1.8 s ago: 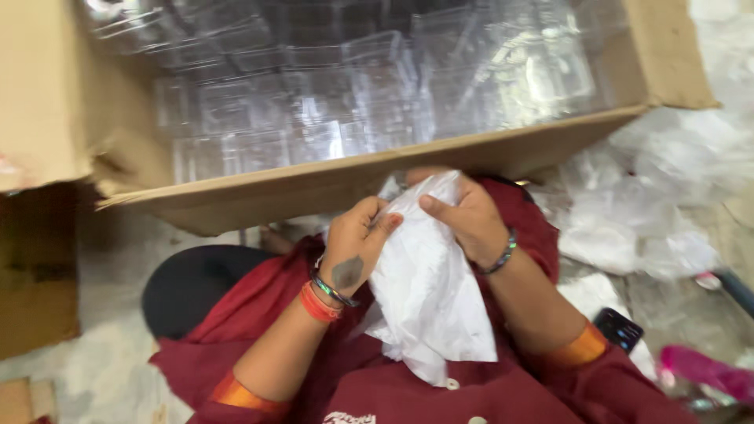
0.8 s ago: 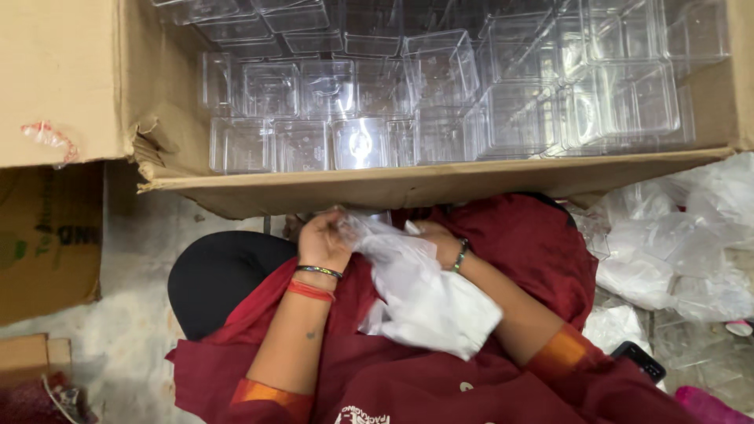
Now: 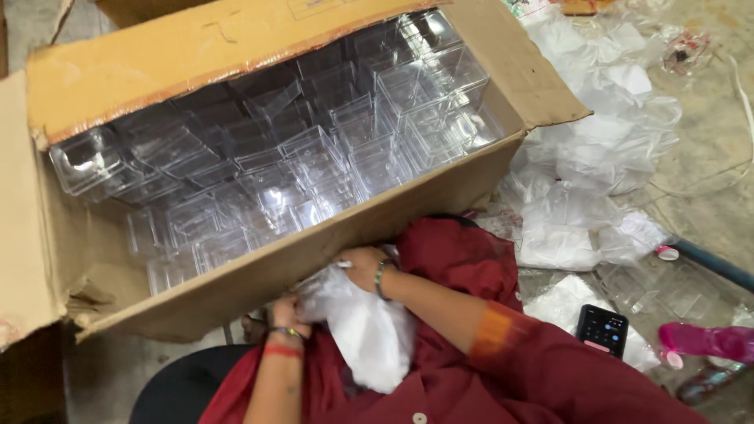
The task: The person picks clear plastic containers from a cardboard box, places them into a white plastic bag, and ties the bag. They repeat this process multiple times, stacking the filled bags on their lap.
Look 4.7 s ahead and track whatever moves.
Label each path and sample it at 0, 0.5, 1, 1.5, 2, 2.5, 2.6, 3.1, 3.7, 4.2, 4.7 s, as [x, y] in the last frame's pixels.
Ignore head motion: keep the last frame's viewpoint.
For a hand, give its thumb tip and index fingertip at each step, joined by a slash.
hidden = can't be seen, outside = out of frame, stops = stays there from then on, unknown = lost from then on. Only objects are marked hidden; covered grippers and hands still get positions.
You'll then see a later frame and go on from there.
bunch of white plastic bags: [365, 327] [416, 332] [507, 275] [581, 128] [379, 343] [390, 307] [392, 312] [400, 320] [401, 321] [399, 319] [400, 313]
clear plastic container: hidden hidden hidden hidden hidden hidden hidden [330, 169] [329, 169] [311, 179] [308, 279]
left hand: [300, 281]/[305, 268] [380, 270]/[391, 268] [362, 226]/[338, 206] [345, 234]/[313, 219] [311, 144]/[296, 132] [253, 175]/[262, 174] [249, 182]/[245, 181] [339, 165]/[312, 148] [340, 193]/[329, 178] [310, 175]/[306, 156] [283, 187]/[277, 165]
right hand: [343, 267]/[332, 259] [438, 279]/[426, 274] [533, 231]/[510, 229] [617, 89]/[612, 88] [319, 338]/[320, 337] [341, 312]/[331, 320] [342, 315]/[332, 323] [340, 315]/[332, 323] [336, 313]/[328, 323] [335, 310]/[326, 320] [347, 288]/[316, 284]

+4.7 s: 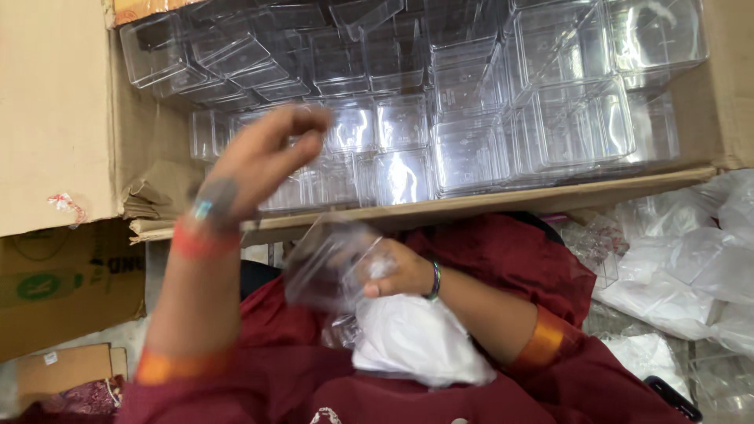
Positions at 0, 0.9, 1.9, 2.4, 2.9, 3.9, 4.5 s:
bunch of white plastic bags: [415, 339] [428, 316] [417, 292] [408, 289] [435, 334] [548, 321] [552, 309]
clear plastic container: [332, 261] [353, 263] hidden hidden hidden hidden hidden
clear plastic container: hidden [297, 203] [372, 241] [370, 237] [365, 254] [365, 254] hidden
clear plastic container: [469, 153] [469, 153] [469, 153] [469, 153] [469, 153] [473, 150] [345, 277]
left hand: [327, 161]/[331, 123] [263, 222]/[268, 170] [356, 237]/[338, 219] [362, 239]/[349, 217] [346, 246]/[316, 212] [466, 146]/[426, 144] [330, 278]/[345, 237]
right hand: [366, 294]/[340, 268] [366, 278]/[366, 268] [377, 225]/[380, 222] [373, 234]/[390, 231] [402, 266]/[404, 258] [585, 284]/[510, 276] [608, 240]/[537, 232]

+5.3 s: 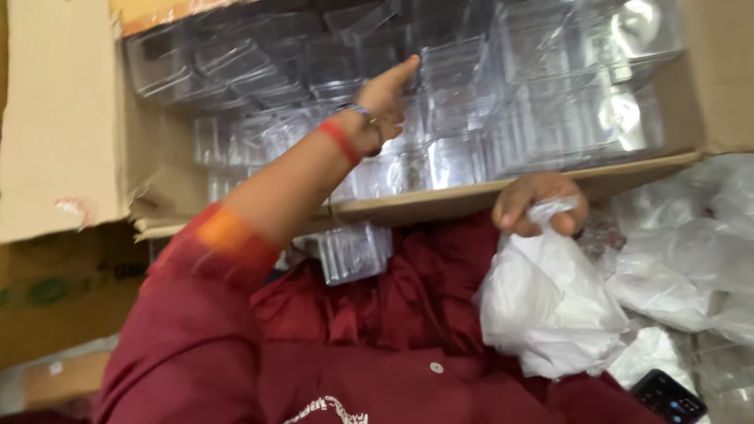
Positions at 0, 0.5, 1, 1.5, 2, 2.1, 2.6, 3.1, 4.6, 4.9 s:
bunch of white plastic bags: [548, 300] [556, 289] [552, 293] [553, 299] [554, 298] [554, 298] [554, 296] [618, 284] [557, 272] [561, 311]
clear plastic container: [455, 77] [460, 75] [311, 272] [340, 268] [340, 268] [340, 268] [340, 268] [340, 268] hidden hidden
clear plastic container: [565, 118] [565, 118] [565, 118] [565, 118] [565, 118] [565, 118] [582, 118] [506, 111] [351, 269] [351, 269]
clear plastic container: [540, 41] [540, 41] [540, 41] [540, 41] [540, 41] [540, 41] [540, 41] [540, 41] [524, 109] [311, 245]
left hand: [420, 57]/[408, 75] [472, 63]/[469, 72] [301, 265]/[308, 226] [307, 256]/[271, 219] [514, 87]/[507, 96] [542, 98]/[528, 112] [587, 114]/[489, 108] [491, 99]/[483, 113] [507, 108]/[511, 107] [270, 281]/[283, 198]
right hand: [581, 244]/[512, 236] [603, 232]/[529, 227] [602, 212]/[530, 203] [597, 214]/[531, 205] [586, 243]/[522, 239] [590, 246]/[525, 242] [596, 250]/[534, 252] [721, 172]/[685, 125] [582, 172]/[569, 149] [572, 232]/[526, 183]

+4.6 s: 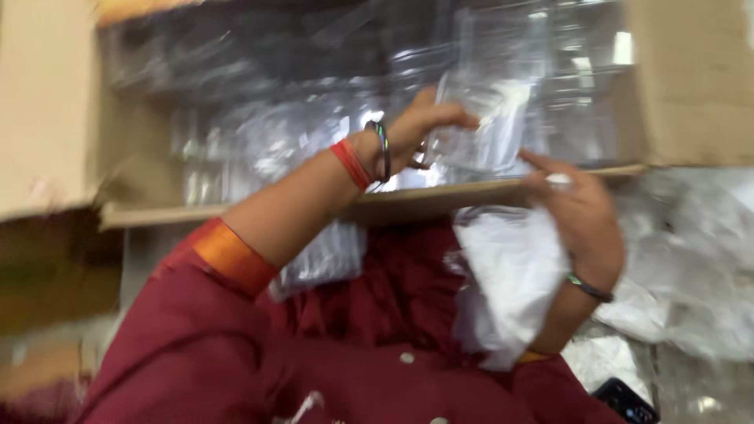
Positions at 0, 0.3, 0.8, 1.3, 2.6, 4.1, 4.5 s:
bunch of white plastic bags: [509, 277] [504, 313] [381, 363] [383, 396] [286, 306] outside outside
clear plastic container: [483, 118] [259, 230] [297, 239] [248, 291] stops
left hand: [465, 116]/[473, 116] [207, 268]/[229, 189] [242, 246]/[259, 204] [220, 393]/[173, 343] [208, 252]/[196, 232] [410, 376]/[426, 365] [383, 350]/[393, 358]
right hand: [532, 180]/[526, 158] [514, 236]/[479, 188] [337, 262]/[328, 248] [384, 313]/[385, 288] [285, 249]/[287, 227] outside outside/[445, 385]

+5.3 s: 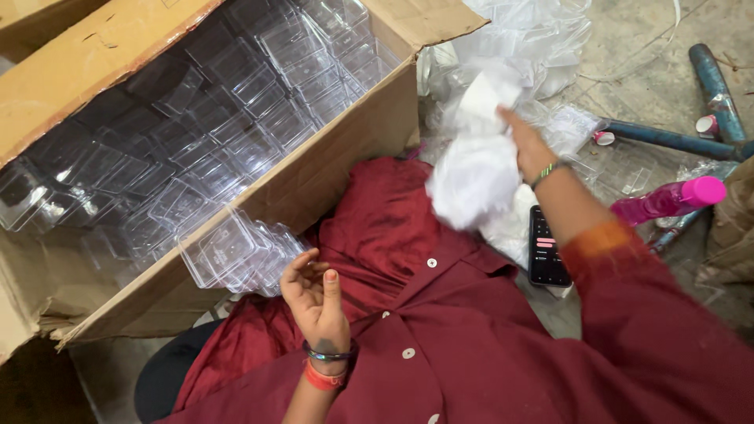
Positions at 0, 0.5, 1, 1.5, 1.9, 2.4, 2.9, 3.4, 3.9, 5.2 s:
bunch of white plastic bags: [474, 171] [397, 281] [377, 303] [361, 307] [357, 305] [313, 257] [258, 223] [303, 234] [383, 326] [390, 293]
left hand: [333, 271]/[305, 254] [397, 262]/[359, 229] [325, 277]/[319, 270] [294, 282]/[293, 274] [284, 279]/[300, 276] [199, 264]/[184, 261] [193, 239]/[181, 223] [228, 239]/[220, 223] [280, 303]/[287, 294] [370, 295]/[343, 279]
right hand: [496, 103]/[486, 109] [393, 227]/[367, 205] [361, 250]/[354, 248] [333, 261]/[326, 262] [346, 253]/[341, 270] [269, 211]/[274, 196] [270, 203]/[255, 194] [294, 233]/[282, 223] [375, 302]/[363, 309] [378, 209]/[362, 195]

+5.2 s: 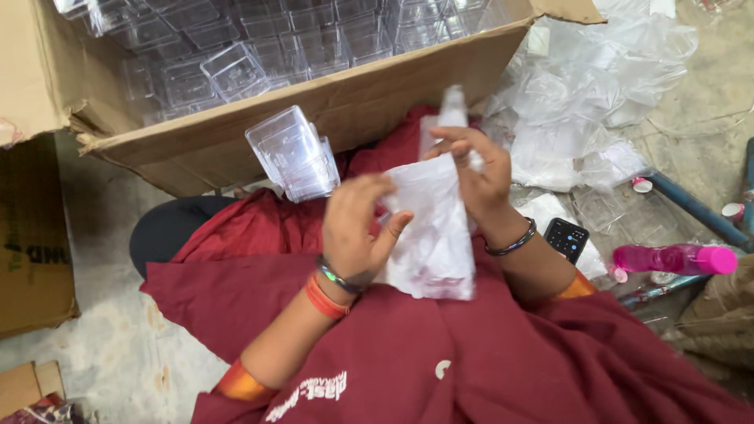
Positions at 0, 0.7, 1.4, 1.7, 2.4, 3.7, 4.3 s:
bunch of white plastic bags: [426, 230] [396, 229] [327, 161] [320, 166] [324, 168] [359, 230] [443, 201]
left hand: [413, 222]/[396, 197] [372, 181]/[367, 185] [255, 130]/[247, 131] [246, 123]/[246, 118] [255, 126]/[257, 106] [302, 165]/[285, 154] [392, 176]/[385, 160]
right hand: [457, 145]/[436, 131] [411, 179]/[400, 180] [303, 105]/[309, 91] [335, 133]/[313, 104] [326, 119]/[316, 78] [379, 203]/[369, 186] [483, 171]/[457, 174]

